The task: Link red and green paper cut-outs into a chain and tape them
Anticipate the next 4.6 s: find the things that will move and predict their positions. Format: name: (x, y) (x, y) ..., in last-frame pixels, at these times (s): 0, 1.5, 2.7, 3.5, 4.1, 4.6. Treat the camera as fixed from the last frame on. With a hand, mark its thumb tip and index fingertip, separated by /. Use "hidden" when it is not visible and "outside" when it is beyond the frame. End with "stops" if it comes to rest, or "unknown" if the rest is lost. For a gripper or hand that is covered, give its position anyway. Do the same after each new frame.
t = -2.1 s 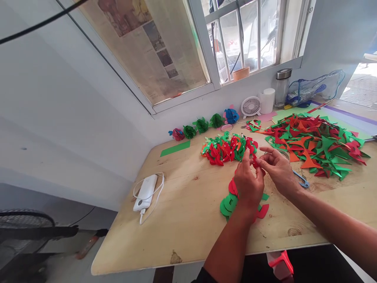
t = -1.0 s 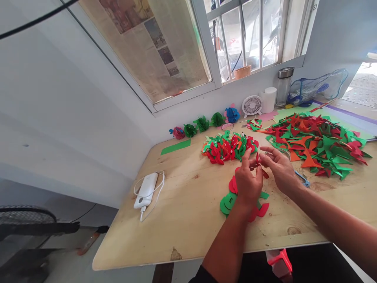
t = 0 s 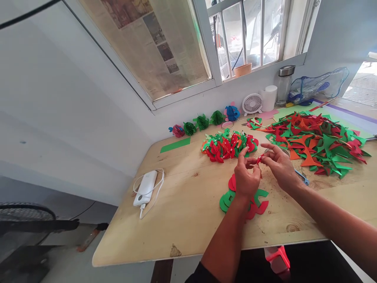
red paper cut-out: (259, 160) (254, 165) (251, 166) (244, 161) (242, 160) (245, 161)
left hand: (258, 166)/(249, 148) (252, 164)/(247, 149) (256, 170)/(250, 153) (247, 163)/(239, 150) (244, 161)/(236, 148) (246, 162)/(240, 149)
right hand: (260, 157)/(260, 146) (255, 163)/(251, 148) (258, 166)/(251, 146) (257, 163)/(250, 150) (254, 166)/(245, 160) (251, 163)/(248, 161)

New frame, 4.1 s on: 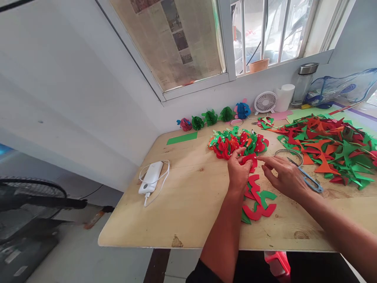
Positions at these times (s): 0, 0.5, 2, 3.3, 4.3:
red paper cut-out: (252, 160) (255, 161) (254, 162) (259, 164) (262, 162)
left hand: (254, 161)/(247, 147) (256, 163)/(251, 148) (257, 161)/(251, 147) (262, 163)/(254, 148) (264, 163)/(261, 152)
right hand: (264, 167)/(255, 160) (263, 164)/(259, 161) (264, 164)/(260, 162) (264, 161)/(264, 163) (271, 156)/(270, 161)

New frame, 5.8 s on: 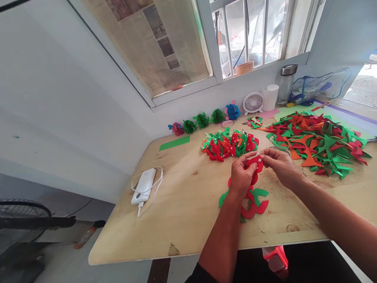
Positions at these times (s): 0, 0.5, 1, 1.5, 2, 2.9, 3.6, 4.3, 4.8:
red paper cut-out: (257, 164) (248, 160) (255, 160) (250, 163) (252, 161) (251, 163) (252, 162) (249, 161) (255, 160)
left hand: (258, 164)/(257, 152) (247, 160)/(239, 145) (256, 162)/(248, 150) (249, 162)/(242, 149) (249, 163)/(246, 150) (252, 167)/(250, 150) (252, 168)/(249, 150) (250, 163)/(239, 147) (255, 163)/(243, 147)
right hand: (258, 156)/(260, 159) (255, 159)/(255, 150) (259, 155)/(262, 145) (256, 158)/(258, 163) (255, 165)/(259, 169) (257, 164)/(257, 168) (257, 164)/(258, 168) (257, 161)/(258, 163) (253, 163)/(255, 165)

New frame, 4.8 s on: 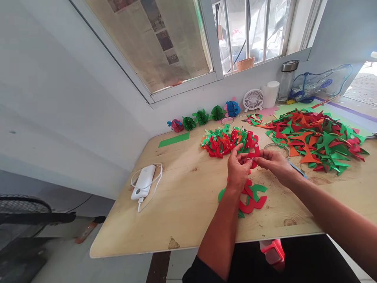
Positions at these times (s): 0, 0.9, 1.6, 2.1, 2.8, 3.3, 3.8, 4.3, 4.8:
red paper cut-out: (254, 156) (254, 157) (257, 160) (256, 159) (257, 154) (257, 153) (237, 142) hidden hidden
left hand: (254, 160)/(243, 144) (254, 158)/(243, 146) (258, 159)/(250, 147) (254, 158)/(247, 147) (251, 155)/(244, 148) (248, 155)/(242, 149) (232, 145)/(226, 144) (232, 146)/(225, 144) (229, 155)/(229, 160)
right hand: (252, 159)/(254, 161) (257, 156)/(257, 159) (259, 148)/(259, 156) (257, 151)/(261, 159) (260, 149)/(264, 158) (261, 148)/(263, 156) (263, 148)/(261, 153) (265, 147)/(262, 152) (262, 150)/(259, 154)

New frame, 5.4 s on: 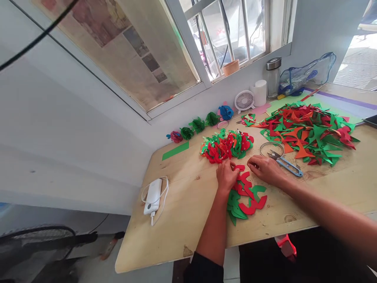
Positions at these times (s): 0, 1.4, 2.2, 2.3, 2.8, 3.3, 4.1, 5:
red paper cut-out: (239, 168) (245, 163) (244, 162) (243, 162) (248, 161) stops
left hand: (237, 170)/(237, 169) (245, 167)/(249, 167) (239, 157)/(237, 158) (238, 156)/(236, 158) (251, 161)/(247, 159) (253, 163)/(251, 161) stops
right hand: (249, 165)/(248, 168) (247, 163)/(248, 169) (246, 163)/(246, 168) (245, 166)/(245, 171) (267, 147)/(265, 149) (275, 152)/(271, 154) (276, 151)/(276, 153) (252, 152)/(255, 156)

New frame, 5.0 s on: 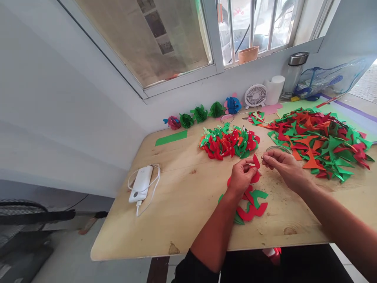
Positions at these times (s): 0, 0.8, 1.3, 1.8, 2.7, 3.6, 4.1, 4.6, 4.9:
red paper cut-out: (256, 167) (258, 171) (258, 172) (256, 172) (255, 173) stops
left hand: (261, 167)/(258, 164) (260, 166)/(259, 168) (260, 168)/(259, 170) (258, 166)/(257, 169) (257, 169)/(256, 171) (259, 171)/(257, 172) stops
right hand: (263, 157)/(263, 161) (260, 162)/(258, 166) (261, 162)/(262, 165) (259, 165)/(261, 166) (259, 167)/(261, 169) (260, 170)/(262, 172) (259, 173)/(262, 174) (259, 172)/(263, 174) (260, 170)/(264, 172)

